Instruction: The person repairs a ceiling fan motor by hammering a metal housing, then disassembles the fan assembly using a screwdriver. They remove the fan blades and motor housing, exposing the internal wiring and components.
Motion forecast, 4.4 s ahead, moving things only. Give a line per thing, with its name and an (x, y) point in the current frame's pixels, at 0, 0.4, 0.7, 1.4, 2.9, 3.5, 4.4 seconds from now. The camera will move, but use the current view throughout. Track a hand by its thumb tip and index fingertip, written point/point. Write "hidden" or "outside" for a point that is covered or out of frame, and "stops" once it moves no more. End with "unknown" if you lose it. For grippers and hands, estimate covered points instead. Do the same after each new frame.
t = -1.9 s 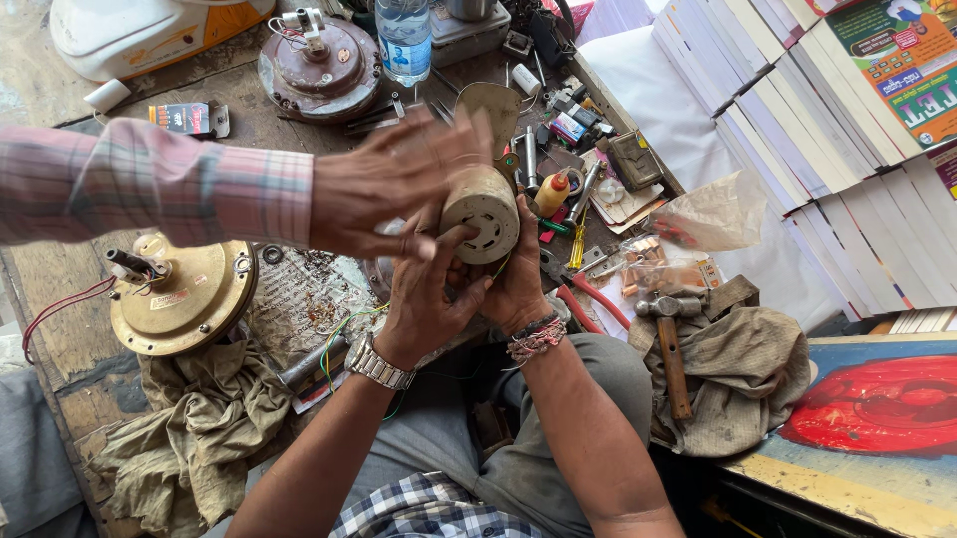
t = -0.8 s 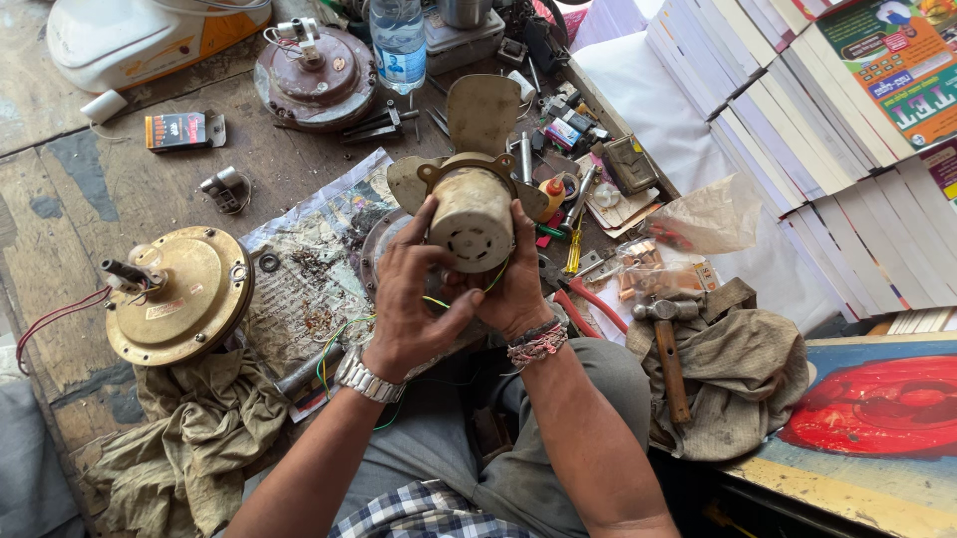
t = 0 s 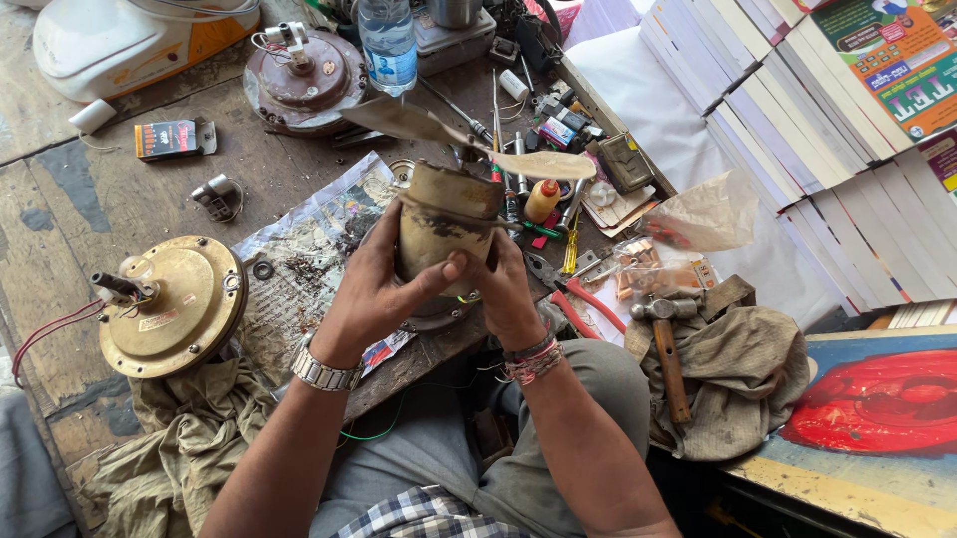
small beige fan motor with blades: (453, 187) (388, 212) (340, 169) (359, 138) (368, 132) stops
beige cylindrical motor cover: (444, 242) (398, 272) (384, 226) (379, 175) (403, 164) stops
yellow-handled screwdriver: (571, 250) (571, 250) (571, 250) hidden (500, 210) (468, 222) (452, 215)
left hand: (450, 272)/(413, 198) (413, 273)/(396, 215) (316, 213)/(357, 183) (310, 168)/(405, 160) (350, 157)/(412, 139) (348, 163)/(403, 146) (352, 161)/(406, 145)
right hand: (456, 259)/(455, 224) (437, 302)/(442, 226) (501, 222)/(476, 202) (541, 201)/(535, 196) (489, 220)/(495, 199) (453, 218)/(462, 211) (458, 213)/(452, 231)

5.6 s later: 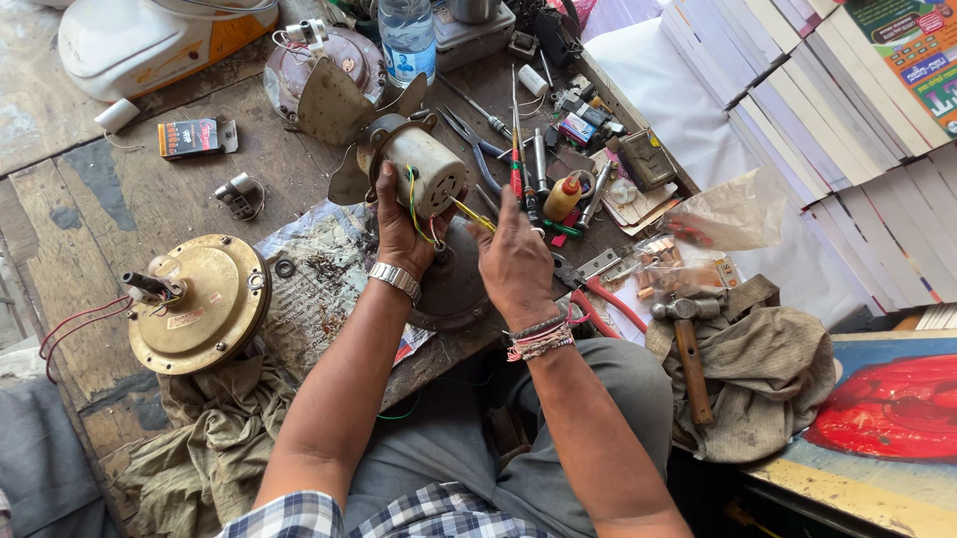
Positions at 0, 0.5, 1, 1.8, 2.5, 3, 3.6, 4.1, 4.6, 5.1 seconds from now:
small beige fan motor with blades: (389, 143) (391, 141) (395, 143) (394, 140) (397, 144) (405, 139) (409, 140) (408, 140) (407, 141) (399, 139)
yellow-handled screwdriver: (478, 220) (478, 214) (496, 206) (470, 214) (479, 204) (490, 201) (491, 204) (491, 201) (491, 206) (538, 225)
left hand: (383, 170)/(422, 156) (389, 169)/(420, 155) (392, 171)/(427, 158) (387, 170)/(423, 156) (397, 174)/(427, 160) (402, 175)/(431, 174) (407, 177)/(434, 176) (405, 181)/(433, 176) (406, 180)/(434, 176) (391, 173)/(419, 160)
right hand: (472, 227)/(509, 195) (481, 225)/(499, 222) (475, 214)/(493, 206) (479, 224)/(476, 219) (490, 222)/(495, 200) (461, 200)/(457, 205) (455, 207)/(459, 202) (457, 205)/(457, 202) (460, 206)/(464, 208) (534, 253)/(541, 241)

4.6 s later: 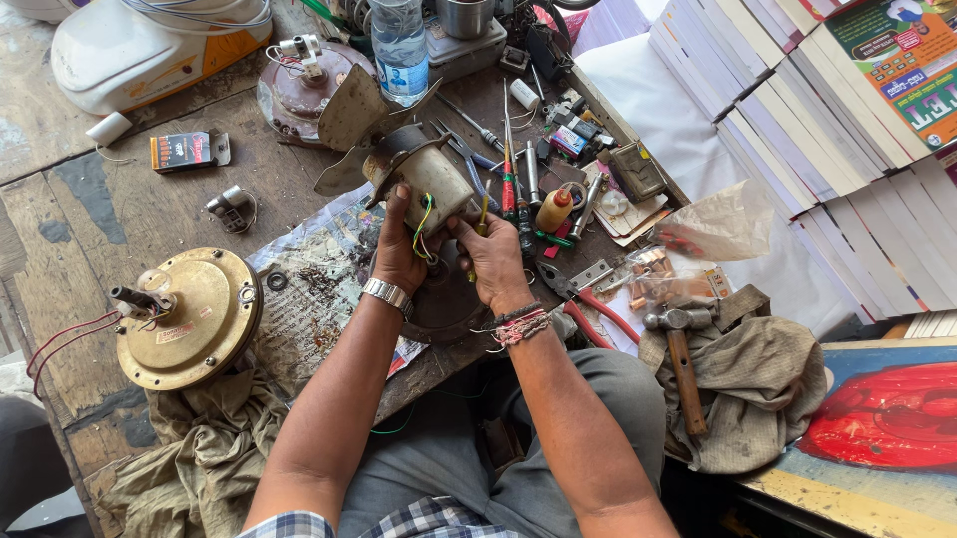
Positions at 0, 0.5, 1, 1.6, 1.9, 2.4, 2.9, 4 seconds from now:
small beige fan motor with blades: (399, 155) (391, 154) (393, 152) (444, 144) (461, 159) (430, 159) (428, 166) (410, 168)
beige cylindrical motor cover: (434, 188) (424, 184) (425, 183) (470, 195) (485, 208) (463, 210) (464, 213) (462, 205)
yellow-handled screwdriver: (483, 218) (530, 236) (542, 212) (496, 268) (502, 276) (499, 275) (492, 274) (499, 243)
left hand: (398, 193)/(426, 189) (384, 187)/(411, 173) (382, 186)/(412, 170) (396, 183)/(437, 187) (395, 160)/(429, 161) (404, 166)/(423, 149) (398, 164)/(416, 144) (395, 162)/(405, 153)
right hand: (452, 219)/(456, 220) (526, 264)/(533, 252) (502, 216)/(520, 199) (501, 221)/(494, 194) (514, 228)/(503, 207) (492, 226)/(481, 199) (498, 229)/(499, 192) (445, 271)/(502, 181)

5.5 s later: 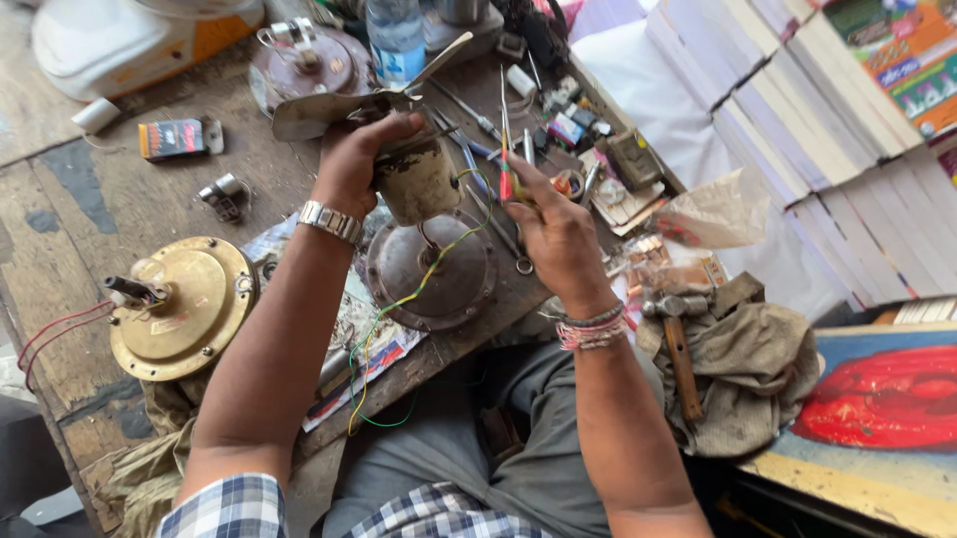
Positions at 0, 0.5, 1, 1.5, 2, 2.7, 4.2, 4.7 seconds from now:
small beige fan motor with blades: (396, 131) (424, 141) (436, 152) (400, 145) (324, 157) (357, 140) (359, 158) (339, 159)
beige cylindrical motor cover: (417, 181) (438, 196) (441, 216) (434, 183) (391, 180) (505, 203) (463, 190) (441, 194)
yellow-handled screwdriver: (517, 191) (494, 191) (481, 182) (538, 214) (586, 243) hidden (594, 251) (594, 251)
left hand: (409, 116)/(410, 115) (441, 135)/(436, 135) (466, 172)/(448, 142) (393, 125)/(404, 122) (293, 144)/(320, 129) (327, 127)/(344, 120) (279, 132)/(372, 140) (262, 138)/(353, 136)
right hand: (516, 212)/(520, 165) (485, 193)/(495, 177) (477, 190)/(497, 189) (540, 228)/(550, 212) (573, 207)/(592, 197) (517, 219)/(534, 160) (500, 175)/(505, 171) (482, 213)/(482, 203)

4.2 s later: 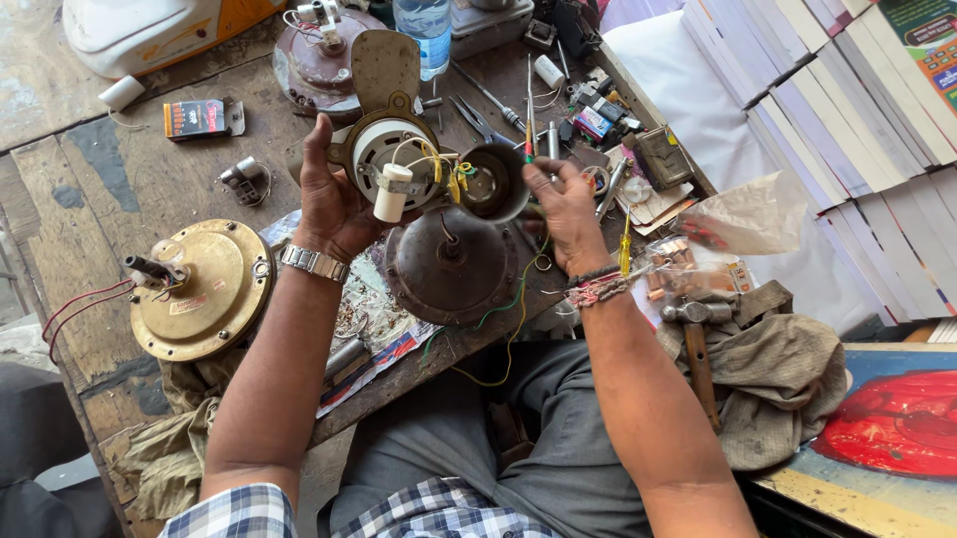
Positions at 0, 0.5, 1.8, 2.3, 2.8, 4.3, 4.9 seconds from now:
small beige fan motor with blades: (389, 146) (366, 148) (355, 161) (408, 142) (400, 149) (351, 163) (352, 181)
beige cylindrical motor cover: (490, 182) (467, 186) (455, 179) (479, 213) (488, 207) (439, 147) (439, 147)
dark brown ceiling fan motor: (453, 263) (453, 263) (453, 263) (453, 263) (453, 263) (449, 262) (487, 239)
left hand: (312, 117)/(403, 128) (294, 123)/(383, 124) (289, 143)/(369, 145) (327, 124)/(401, 122) (319, 134)/(398, 131) (274, 142)/(363, 142) (289, 161)/(374, 186)
right hand: (531, 169)/(534, 165) (511, 208)/(511, 197) (475, 182)/(475, 162) (476, 210)/(468, 194) (512, 180)/(515, 184) (438, 258)/(436, 245) (478, 224)/(484, 215)

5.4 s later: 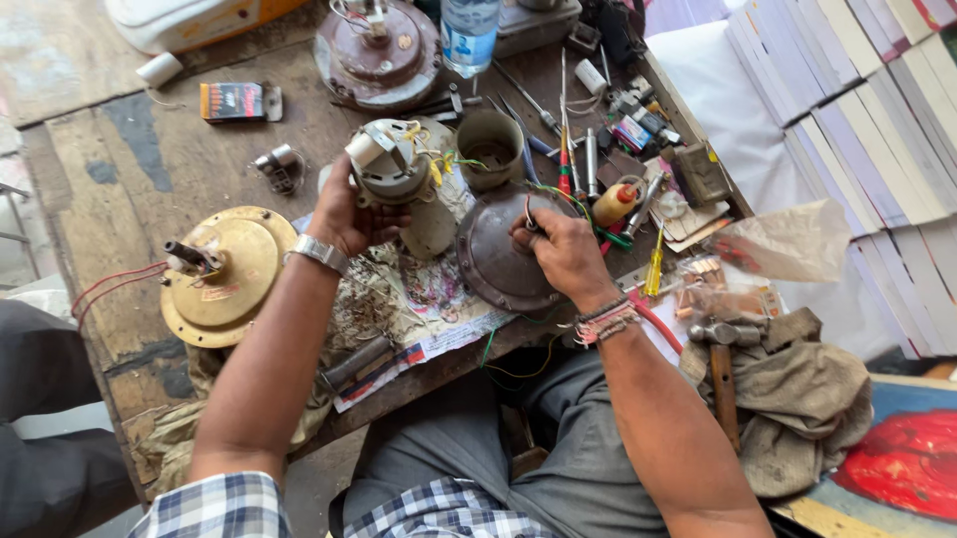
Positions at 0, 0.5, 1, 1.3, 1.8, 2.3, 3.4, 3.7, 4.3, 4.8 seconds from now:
left hand: (344, 147)/(399, 191) (435, 213)/(424, 223) (493, 265)/(479, 233) (439, 187)/(416, 170) (421, 160)/(423, 141) (419, 166)/(412, 164) (419, 176)/(411, 179) (418, 177)/(412, 179) (415, 179)/(410, 177) (411, 166)/(416, 163)
right hand: (520, 232)/(518, 225) (526, 261)/(537, 200) (572, 251)/(579, 230) (569, 255)/(578, 240) (543, 261)/(551, 243) stops

